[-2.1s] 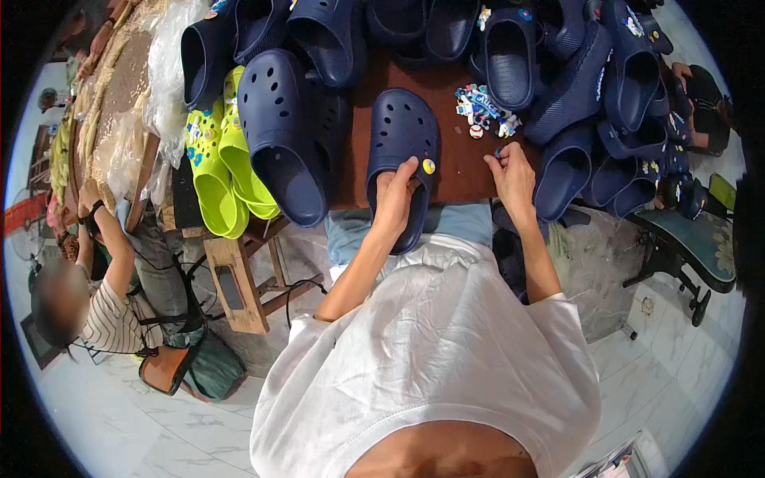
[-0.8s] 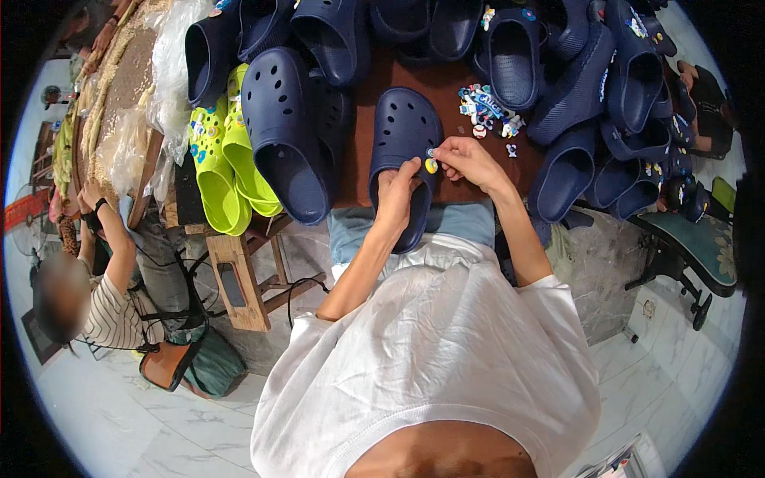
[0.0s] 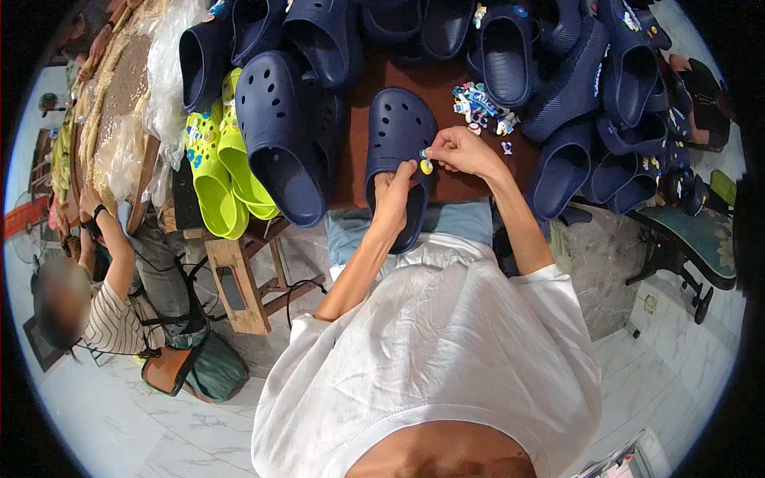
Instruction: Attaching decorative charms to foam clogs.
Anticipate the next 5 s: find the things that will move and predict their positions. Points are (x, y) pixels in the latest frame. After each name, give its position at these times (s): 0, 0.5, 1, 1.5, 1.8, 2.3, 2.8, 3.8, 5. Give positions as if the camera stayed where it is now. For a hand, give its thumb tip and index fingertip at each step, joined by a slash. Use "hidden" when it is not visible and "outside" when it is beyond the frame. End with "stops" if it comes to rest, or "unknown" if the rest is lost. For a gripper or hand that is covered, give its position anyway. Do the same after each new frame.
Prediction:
lavender figure charm: (507, 147) (507, 147) (505, 148) (488, 145) (428, 141) stops
right hand: (423, 152)/(433, 158) (427, 151)/(430, 158) (505, 153)/(510, 143) (489, 152)/(494, 143) (439, 144)/(434, 137) (435, 144)/(428, 135) (434, 143)/(431, 137) (438, 153)/(437, 148) (438, 149)/(434, 138)

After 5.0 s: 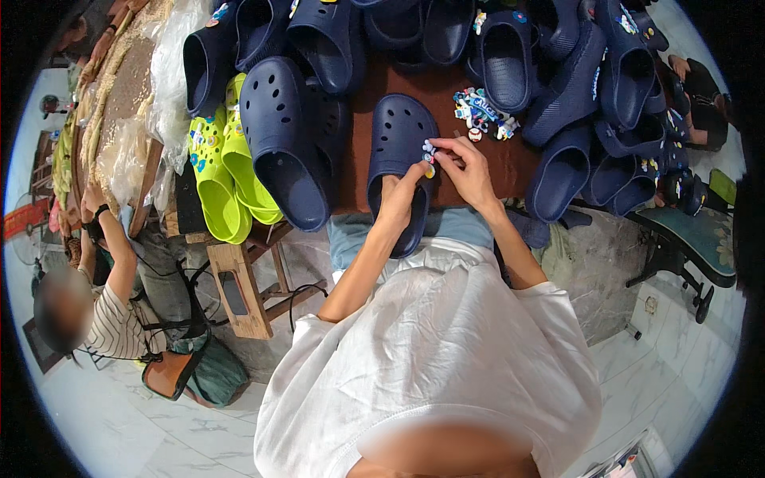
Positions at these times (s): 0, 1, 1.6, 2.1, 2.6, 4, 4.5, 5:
lavender figure charm: (428, 147) (425, 148) (426, 146) (428, 148) (434, 156) (441, 165) (442, 170) (437, 171)
baseball charm: (475, 134) (475, 134) (475, 134) (475, 134) (474, 134) (444, 143) stops
left hand: (424, 164)/(423, 158) (416, 160)/(417, 154) (412, 153)/(412, 149) (412, 153)/(415, 148) (420, 164)/(419, 154) (436, 174)/(438, 171) (438, 183)/(436, 180) (430, 181)/(429, 178)
right hand: (440, 154)/(436, 143) (429, 153)/(426, 143) (422, 172)/(427, 162) (427, 173)/(428, 162) (470, 142)/(481, 131) (447, 141)/(446, 133) (448, 150)/(450, 143) (441, 150)/(443, 139)

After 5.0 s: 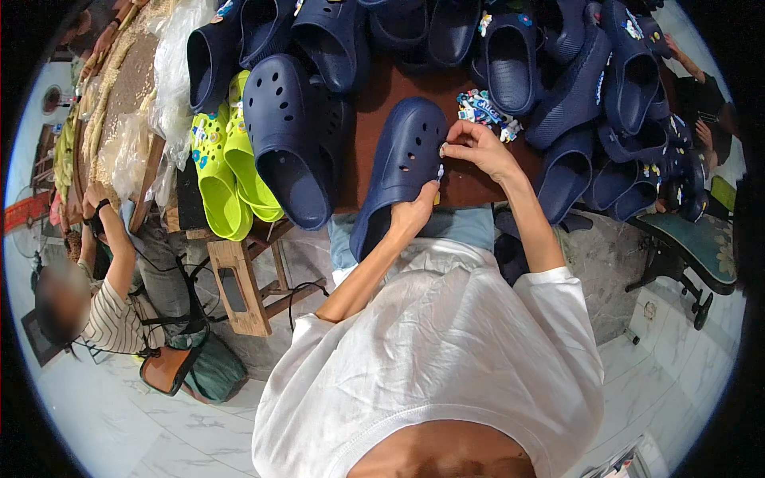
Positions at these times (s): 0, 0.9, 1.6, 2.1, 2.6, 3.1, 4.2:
white and blue cartoon dog charm: hidden hidden hidden hidden (496, 134) (491, 134) (438, 135)
left hand: (432, 182)/(431, 179) (428, 179)/(427, 171) (417, 173)/(417, 161) (406, 166)/(409, 154) (395, 160)/(405, 147) (402, 165)/(409, 146) (419, 175)/(426, 160)
right hand: (444, 152)/(446, 141) (436, 147)/(439, 120) (487, 149)/(504, 126) (486, 146)/(495, 122) (503, 143)/(504, 136) (492, 140)/(501, 124) (436, 147)/(446, 128)

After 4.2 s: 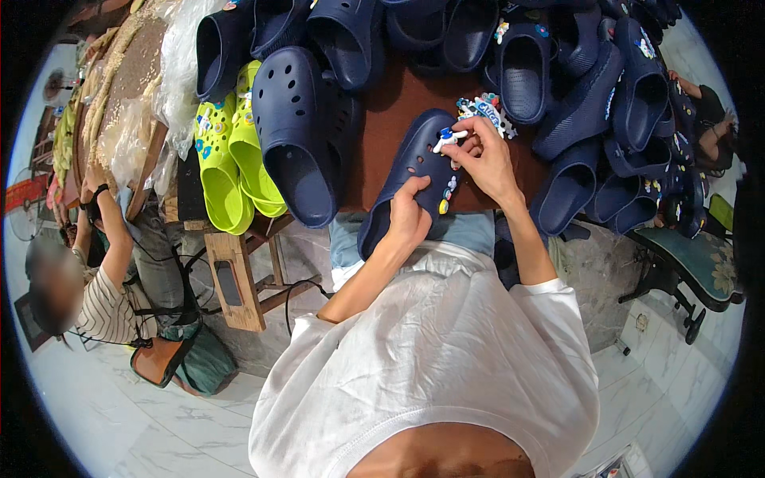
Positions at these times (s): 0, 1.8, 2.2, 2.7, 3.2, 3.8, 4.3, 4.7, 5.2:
white and blue cartoon dog charm: (448, 139) (450, 141) (444, 139) (434, 135) stops
round green and white charm: hidden hidden hidden hidden hidden hidden hidden (503, 148) (461, 151)
left hand: (426, 177)/(434, 163) (441, 195)/(442, 194) (433, 193)/(437, 186) (415, 172)/(425, 156) (417, 173)/(425, 157) (415, 171)/(424, 156) (398, 162)/(414, 153) (388, 160)/(411, 153) (399, 164)/(409, 161)
right hand: (445, 150)/(456, 132) (454, 140)/(458, 134) (448, 139)/(453, 131) (456, 134)/(453, 118) (434, 145)/(438, 121) (433, 145)/(437, 121) (494, 150)/(501, 141) (492, 150)/(505, 143) (469, 152)/(464, 146)

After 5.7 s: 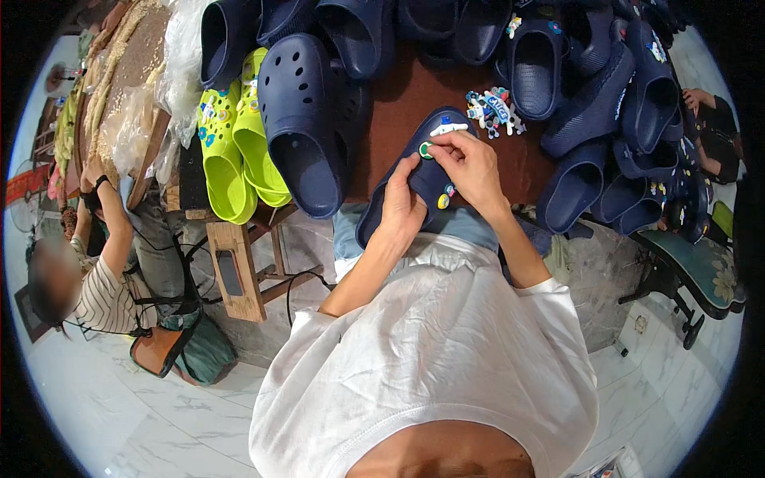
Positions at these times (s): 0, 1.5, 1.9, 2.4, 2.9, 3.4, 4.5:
lavender bow-shaped charm: hidden hidden hidden hidden hidden (499, 136) (425, 159)
left hand: (414, 154)/(424, 151) (420, 155)/(427, 153) (422, 156)/(428, 156) (422, 150)/(427, 151) (412, 155)/(421, 152) (413, 158)/(421, 154) (401, 163)/(416, 157)
right hand: (433, 150)/(436, 143) (436, 167)/(432, 150) (436, 176)/(430, 150) (492, 139)/(499, 130) (495, 137)/(501, 130) (498, 139)/(497, 129) (434, 159)/(431, 153)

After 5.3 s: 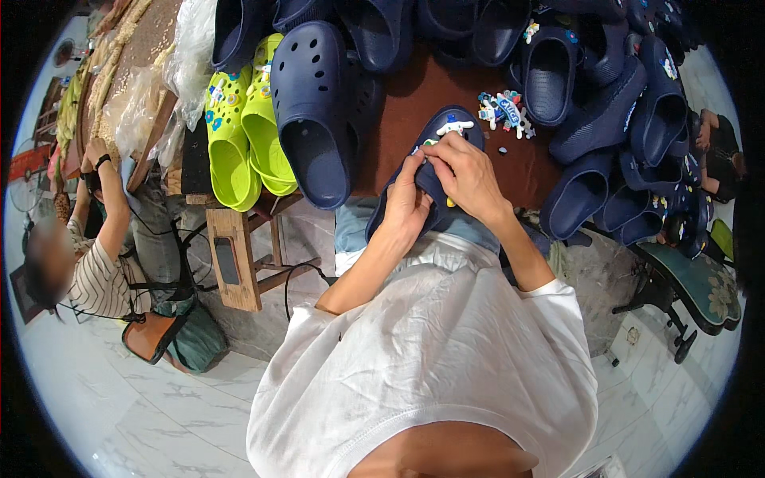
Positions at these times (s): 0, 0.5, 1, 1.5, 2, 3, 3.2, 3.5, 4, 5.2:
small round gray-blue charm: (502, 149) (502, 149) (502, 149) hidden hidden (488, 139) (468, 139) stops
left hand: (418, 152)/(424, 154) (417, 152)/(423, 152) (421, 153)/(427, 155) (422, 150)/(432, 150) (421, 152)/(430, 151) (436, 175)/(450, 153) (436, 176)/(452, 153) (435, 179)/(449, 156) (440, 184)/(453, 163) (444, 185)/(452, 175)
right hand: (435, 159)/(430, 152) (440, 164)/(435, 152) (440, 171)/(434, 156) (480, 149)/(483, 135) (493, 134)/(491, 121) (488, 147)/(490, 138) (471, 145)/(472, 135) (473, 147)/(473, 136) (472, 148)/(473, 140) (474, 142)/(480, 127)

